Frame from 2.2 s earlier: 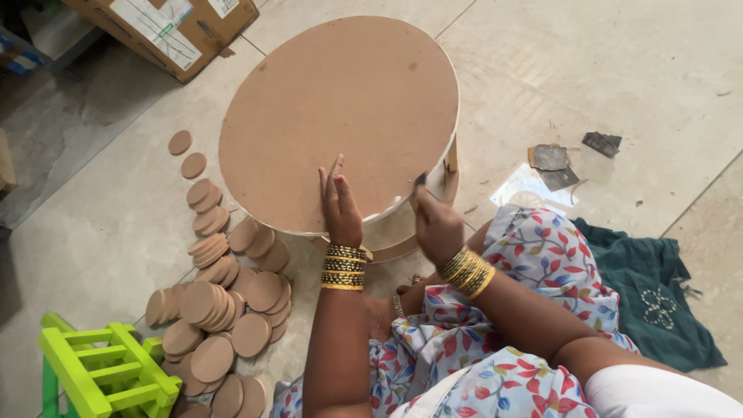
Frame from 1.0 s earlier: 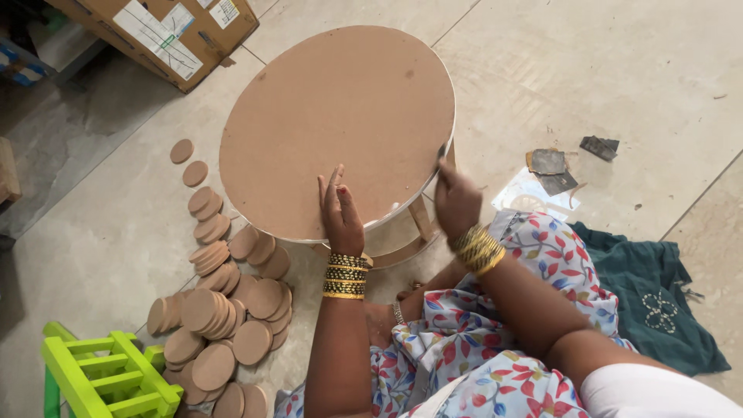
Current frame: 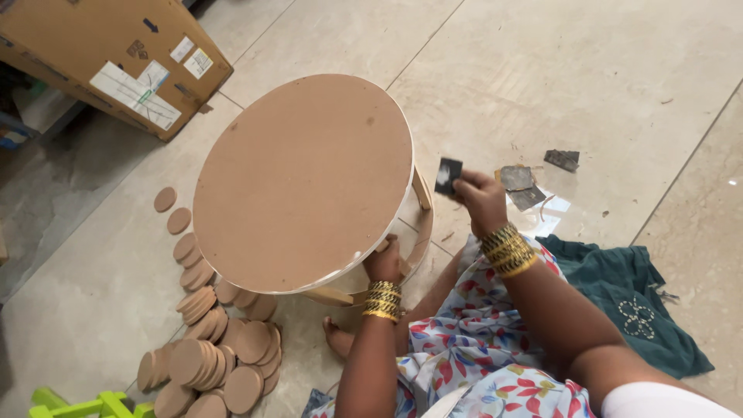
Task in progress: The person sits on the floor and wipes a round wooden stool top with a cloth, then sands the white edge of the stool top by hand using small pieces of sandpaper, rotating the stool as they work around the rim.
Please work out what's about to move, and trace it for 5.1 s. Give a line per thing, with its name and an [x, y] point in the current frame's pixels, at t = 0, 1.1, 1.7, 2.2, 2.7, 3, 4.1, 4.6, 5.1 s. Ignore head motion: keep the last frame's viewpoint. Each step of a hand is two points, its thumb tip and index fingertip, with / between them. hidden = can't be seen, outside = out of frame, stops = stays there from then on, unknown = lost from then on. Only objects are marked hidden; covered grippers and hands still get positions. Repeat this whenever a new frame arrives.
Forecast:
round wooden stool: [304, 183] [304, 201] [304, 200] [303, 198] [303, 199] [302, 198] [302, 198] stops
small black sandpaper piece: [448, 176] [418, 177] [417, 178] [414, 175] [414, 186] [414, 196] [412, 188] [409, 210] [402, 145]
left hand: [393, 237]/[388, 233] [381, 273]/[372, 265] [382, 273]/[375, 265] [380, 271]/[372, 262] [379, 271]/[368, 261] [378, 270]/[367, 261] [377, 273]/[367, 265] [371, 273]/[363, 264] [360, 288]/[349, 277]
right hand: [457, 182]/[454, 173] [428, 188]/[422, 179] [427, 193]/[419, 181] [426, 188]/[418, 175] [424, 189]/[421, 178] [425, 198]/[420, 186] [419, 203]/[415, 191] [421, 213]/[419, 200] [410, 149]/[405, 140]

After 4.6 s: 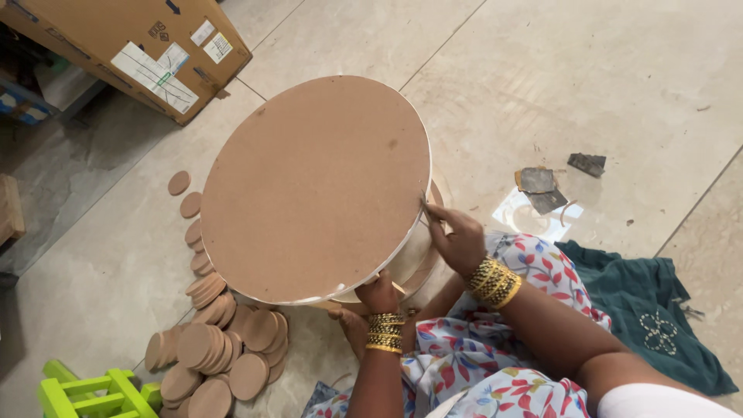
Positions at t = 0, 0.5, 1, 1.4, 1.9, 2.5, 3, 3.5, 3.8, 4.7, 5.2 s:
round wooden stool: [316, 189] [310, 191] [305, 184] [305, 187] [306, 186] [306, 184] [306, 186] [304, 184] [302, 185] [323, 201] [302, 170]
small black sandpaper piece: [425, 207] [421, 139] [419, 145] [438, 151] [433, 156] [417, 177] [420, 133] [454, 166] [462, 174] [473, 166] [461, 175]
left hand: [381, 267]/[373, 258] [368, 282]/[358, 270] [351, 271]/[328, 267] [341, 265]/[321, 262] [341, 266]/[325, 262] [345, 265]/[328, 261] [337, 266]/[317, 260] [335, 270]/[309, 273] [424, 250]/[374, 247] [417, 266]/[418, 266] [363, 257]/[353, 248]
right hand: [437, 210]/[436, 197] [429, 144]/[424, 135] [429, 151]/[423, 143] [439, 163]/[436, 154] [435, 166]/[431, 158] [424, 185]/[418, 173] [429, 142]/[425, 134] [458, 176]/[459, 167] [467, 175]/[467, 168] [479, 168]/[479, 160] [466, 175]/[468, 166]

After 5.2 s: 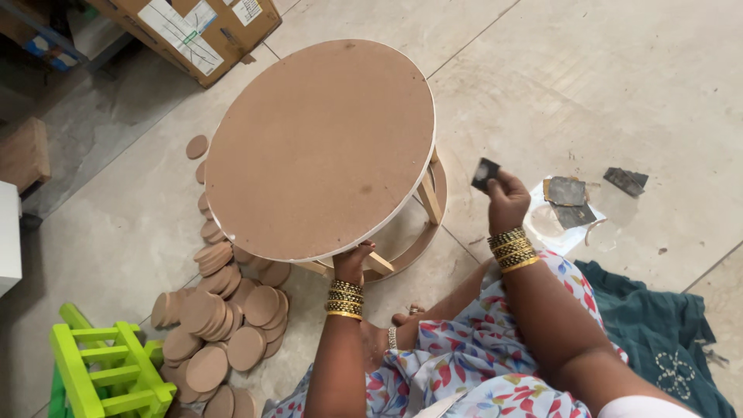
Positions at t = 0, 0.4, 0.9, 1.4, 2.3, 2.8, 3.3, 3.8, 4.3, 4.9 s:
small black sandpaper piece: [485, 175] [443, 159] [445, 160] [434, 163] [428, 178] [412, 208] [423, 212] [446, 167] [441, 186] [427, 181]
left hand: [371, 247]/[362, 237] [360, 253]/[350, 250] [359, 246]/[353, 245] [362, 244]/[352, 241] stops
right hand: [491, 176]/[494, 167] [448, 171]/[452, 160] [450, 175]/[447, 163] [442, 182]/[439, 171] [432, 199]/[430, 188] [420, 227]/[416, 214] [426, 222]/[422, 209] [448, 189]/[446, 177] [444, 200]/[442, 188] [432, 201]/[430, 187]

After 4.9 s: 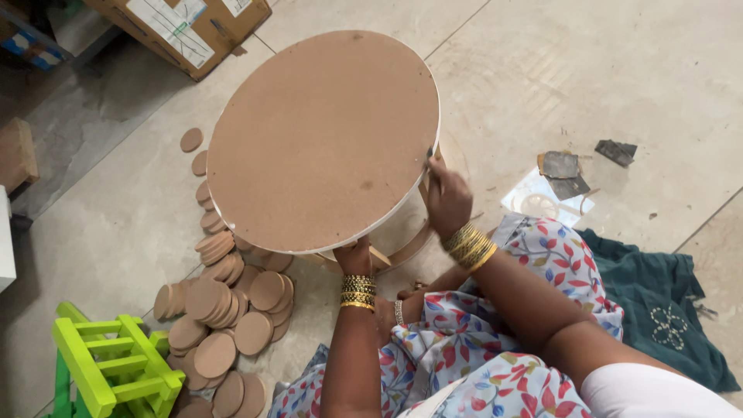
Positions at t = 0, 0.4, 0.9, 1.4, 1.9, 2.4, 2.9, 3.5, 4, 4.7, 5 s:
small black sandpaper piece: [430, 157] [424, 163] [420, 169] [416, 178] [435, 143] [435, 142] [435, 144] [446, 149] [456, 138] [442, 135] [455, 121]
left hand: [365, 226]/[354, 221] [366, 227]/[354, 223] [365, 227]/[355, 224] [364, 226]/[356, 225] [354, 222]/[336, 221] [353, 226]/[335, 224] [353, 228]/[339, 226] [353, 229]/[339, 226] [425, 267]/[399, 242] outside outside/[649, 409]
right hand: [435, 176]/[433, 163] [434, 183]/[432, 170] [427, 187]/[424, 174] [418, 200]/[415, 186] [440, 156]/[438, 144] [442, 153]/[439, 143] [445, 154]/[441, 145] [456, 149]/[450, 140] [460, 146]/[455, 138] [446, 145]/[442, 138] [457, 130]/[454, 120]

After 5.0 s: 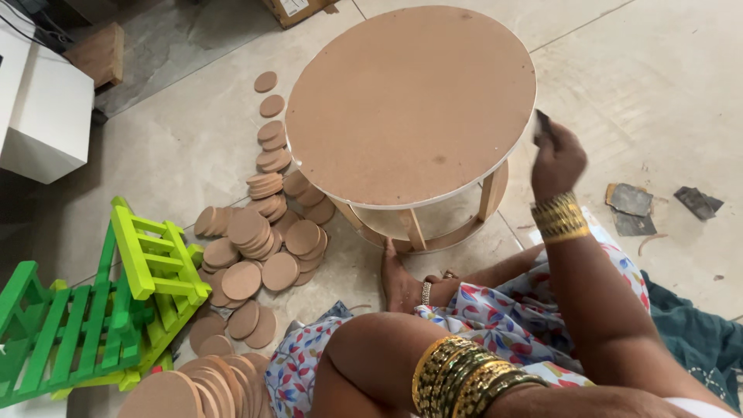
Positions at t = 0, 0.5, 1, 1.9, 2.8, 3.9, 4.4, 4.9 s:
small black sandpaper piece: [542, 125] [531, 125] [532, 126] [555, 132] [530, 172] [525, 135] [531, 155] [492, 182]
left hand: outside outside outside [518, 341]/[520, 354] [397, 199]/[384, 196] [346, 200]/[328, 188] [359, 189]/[346, 181] [362, 186]/[354, 180]
right hand: [542, 135]/[542, 124] [537, 133]/[535, 122] [538, 132]/[537, 122] [548, 143]/[549, 133] [535, 182]/[537, 172] [527, 148]/[531, 135] [532, 171]/[534, 159] [507, 185]/[508, 171]

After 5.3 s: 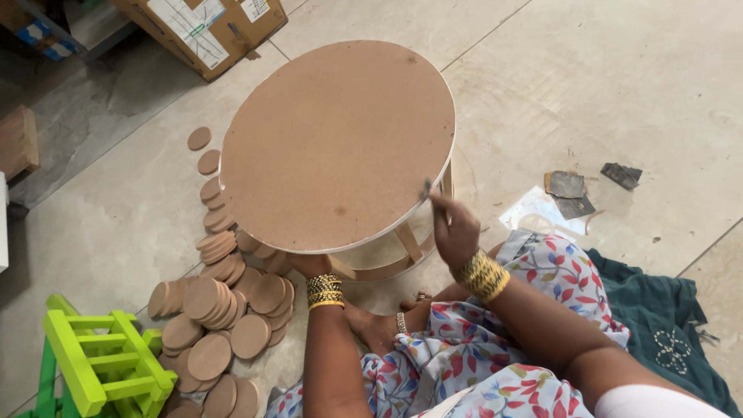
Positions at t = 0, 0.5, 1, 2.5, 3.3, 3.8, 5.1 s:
small black sandpaper piece: [426, 189] [427, 200] [426, 198] [422, 214] [484, 204] [481, 202] [454, 166]
left hand: [315, 225]/[304, 220] [313, 225]/[304, 220] [312, 225]/[302, 220] [311, 224]/[296, 217] [409, 234]/[371, 226] [410, 217]/[390, 205] [368, 241]/[348, 229]
right hand: [440, 199]/[438, 190] [442, 205]/[440, 196] [447, 205]/[443, 194] [431, 217]/[428, 208] [489, 200]/[486, 193] [487, 197]/[485, 190] [457, 175]/[455, 163]

